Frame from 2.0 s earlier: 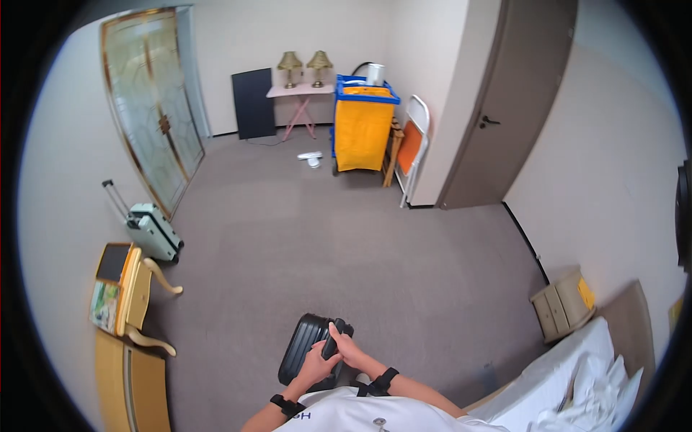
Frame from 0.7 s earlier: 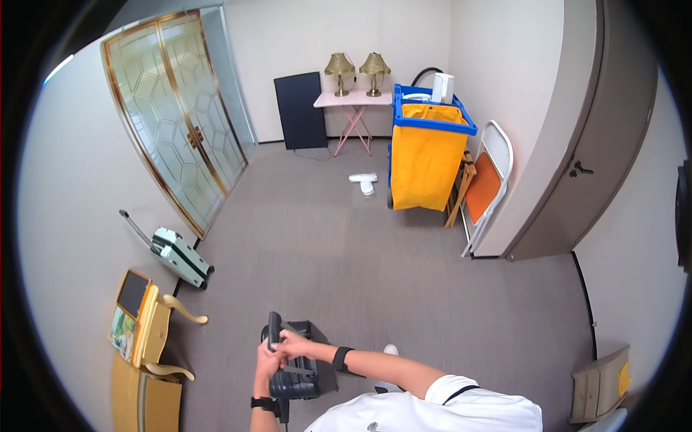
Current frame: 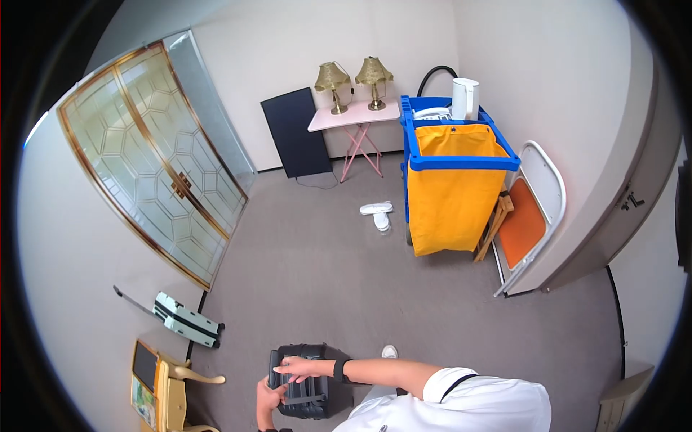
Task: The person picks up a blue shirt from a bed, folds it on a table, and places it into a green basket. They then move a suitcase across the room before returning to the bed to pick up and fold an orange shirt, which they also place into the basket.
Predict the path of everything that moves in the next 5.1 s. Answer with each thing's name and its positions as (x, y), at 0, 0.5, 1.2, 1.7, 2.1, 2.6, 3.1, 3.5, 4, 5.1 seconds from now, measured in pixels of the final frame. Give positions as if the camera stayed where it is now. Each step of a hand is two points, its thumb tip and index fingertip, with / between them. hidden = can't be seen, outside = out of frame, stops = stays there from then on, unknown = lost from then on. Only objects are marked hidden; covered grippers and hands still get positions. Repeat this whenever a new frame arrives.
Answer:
black suitcase: (304, 386) (322, 300) (340, 245) (338, 242) (335, 241) (320, 232) (297, 214) (275, 204) (242, 219) (188, 236)
left hand: (286, 387)/(283, 384) (297, 318)/(293, 319) (307, 273)/(304, 274) (304, 266)/(302, 269) (299, 265)/(298, 268) (282, 255)/(277, 255) (277, 232)/(276, 234) (272, 216)/(272, 220) (245, 210)/(245, 212) (184, 222)/(184, 223)
right hand: (274, 368)/(278, 369) (279, 302)/(285, 314) (305, 254)/(306, 261) (298, 254)/(302, 260) (292, 257)/(294, 266) (276, 244)/(278, 252) (258, 226)/(267, 237) (258, 206)/(264, 215) (233, 217)/(237, 218) (176, 232)/(181, 234)

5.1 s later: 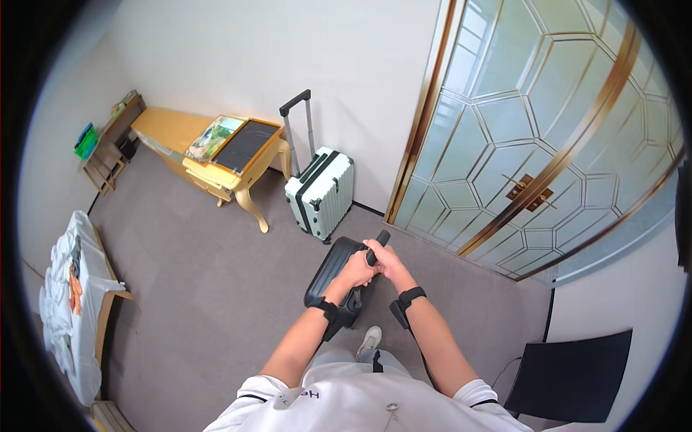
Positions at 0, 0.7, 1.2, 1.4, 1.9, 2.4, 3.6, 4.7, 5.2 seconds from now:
black suitcase: (339, 281) (343, 232) (350, 200) (350, 196) (352, 190) (359, 188) (363, 188) (355, 189) (355, 189)
mint green suitcase: (321, 192) (321, 192) (321, 192) (321, 192) (321, 192) (318, 189) (321, 194) (309, 186) (309, 177)
left hand: (380, 268)/(377, 268) (381, 195)/(381, 196) (389, 156)/(387, 157) (389, 149)/(388, 150) (395, 142)/(389, 144) (298, 112)/(288, 98) (286, 110)/(283, 102) (291, 93)/(298, 91) (294, 93)/(300, 89)
right hand: (368, 238)/(367, 248) (375, 174)/(376, 184) (382, 143)/(382, 153) (383, 136)/(382, 147) (386, 128)/(387, 138) (377, 140)/(398, 134) (386, 148)/(403, 134) (306, 95)/(311, 91) (305, 91)/(309, 98)

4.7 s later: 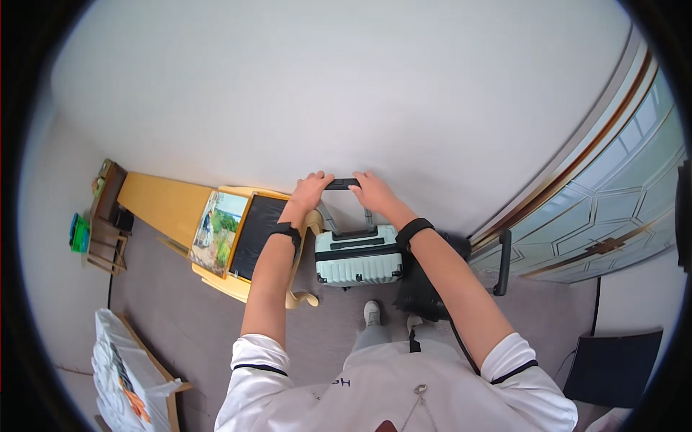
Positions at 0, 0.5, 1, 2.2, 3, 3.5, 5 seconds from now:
black suitcase: (432, 279) (432, 279) (432, 279) (439, 275) (448, 310) (443, 347) (474, 281)
left hand: (319, 189)/(329, 180) (324, 186)/(332, 176) (338, 186)/(336, 174) (387, 291)/(390, 276) (380, 361)/(382, 349) (416, 363)/(417, 333) (469, 230)/(470, 220)
right hand: (350, 192)/(353, 178) (345, 186)/(355, 195) (348, 174)/(359, 185) (503, 270)/(516, 262) (510, 293)/(518, 279) (490, 323)/(496, 312) (498, 233)/(495, 225)

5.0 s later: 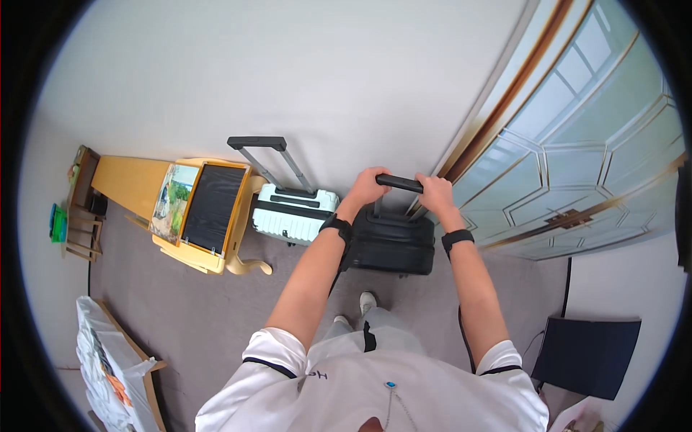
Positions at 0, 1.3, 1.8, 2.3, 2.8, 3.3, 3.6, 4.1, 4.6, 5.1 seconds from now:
black suitcase: (391, 242) (296, 295) (296, 295) hidden hidden hidden hidden hidden hidden hidden
light orange shirt: (125, 397) (125, 397) (125, 397) (125, 397) (125, 397) (125, 397) (125, 397) (125, 397) (117, 383) (115, 385)
left hand: (388, 188)/(389, 178) (292, 395)/(290, 393) (291, 398)/(294, 397) (208, 377)/(211, 376) (180, 378)/(185, 378) (143, 369)/(147, 370) (131, 367)/(134, 366) (118, 371)/(120, 371) (107, 366)/(110, 371) (105, 367)/(106, 373)
right hand: (423, 193)/(420, 184) (310, 329)/(312, 323) (250, 344)/(251, 341) (190, 331)/(193, 329) (149, 316)/(152, 314) (123, 319)/(126, 317) (110, 334)/(112, 333) (103, 331)/(104, 330) (102, 364)/(102, 365) (101, 365)/(103, 366)

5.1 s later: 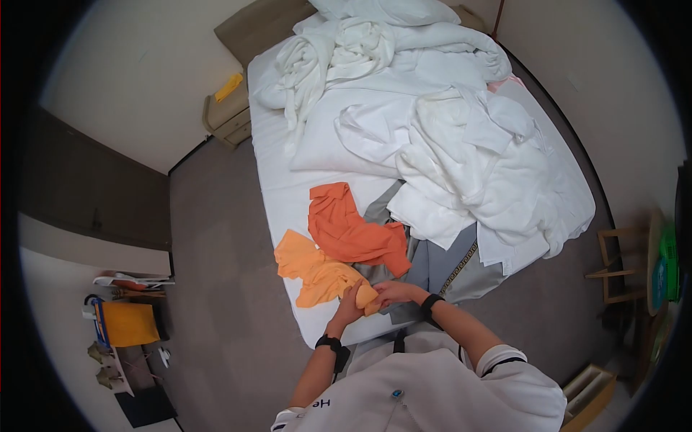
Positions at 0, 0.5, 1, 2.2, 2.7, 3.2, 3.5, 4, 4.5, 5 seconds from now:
dark orange shirt: (351, 231) (352, 229) (350, 279) (415, 336) (465, 370) (532, 429) (547, 427) (577, 425) outside outside
light orange shirt: (322, 274) (324, 276) (341, 279) (341, 279) (341, 279) (341, 279) (341, 279) (341, 279) hidden hidden
left hand: (367, 305)/(358, 281) (361, 314)/(356, 290) (327, 269)/(336, 265) (398, 333)/(403, 321) (456, 358)/(461, 353) (541, 419)/(543, 415) (562, 414)/(562, 413) unknown
right hand: (377, 303)/(374, 301) (391, 264)/(397, 250) (365, 333)/(358, 330) (430, 338)/(432, 323) (497, 381)/(496, 372) (547, 430)/(551, 421) outside/(556, 431) outside outside outside

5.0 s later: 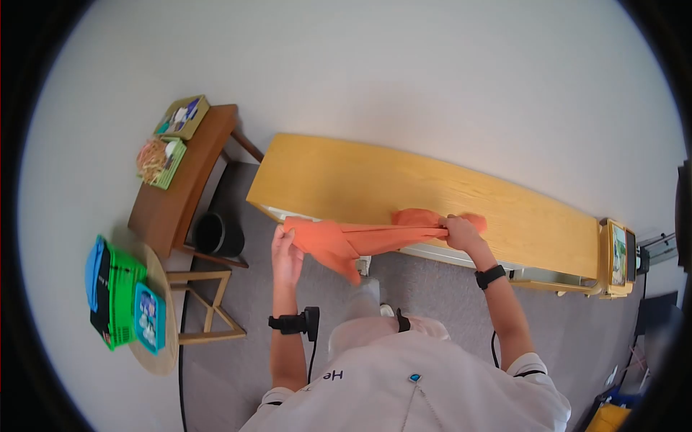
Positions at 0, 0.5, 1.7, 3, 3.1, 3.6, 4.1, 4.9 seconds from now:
dark orange shirt: (368, 238) (370, 181) (376, 210) (380, 197) (381, 194) (377, 197) (378, 199) (384, 199)
left hand: (292, 230)/(295, 230) (304, 160)/(309, 154) (302, 236)/(294, 229) (351, 179)/(347, 165) (349, 179)/(345, 168) (329, 181)/(323, 175) (325, 185)/(321, 183) (328, 176)/(323, 176)
right hand: (446, 232)/(444, 228) (431, 190)/(433, 184) (441, 219)/(444, 220) (406, 181)/(412, 176) (415, 194)/(422, 188) (416, 196)/(418, 201) (416, 192)/(420, 190) (444, 202)/(448, 201)

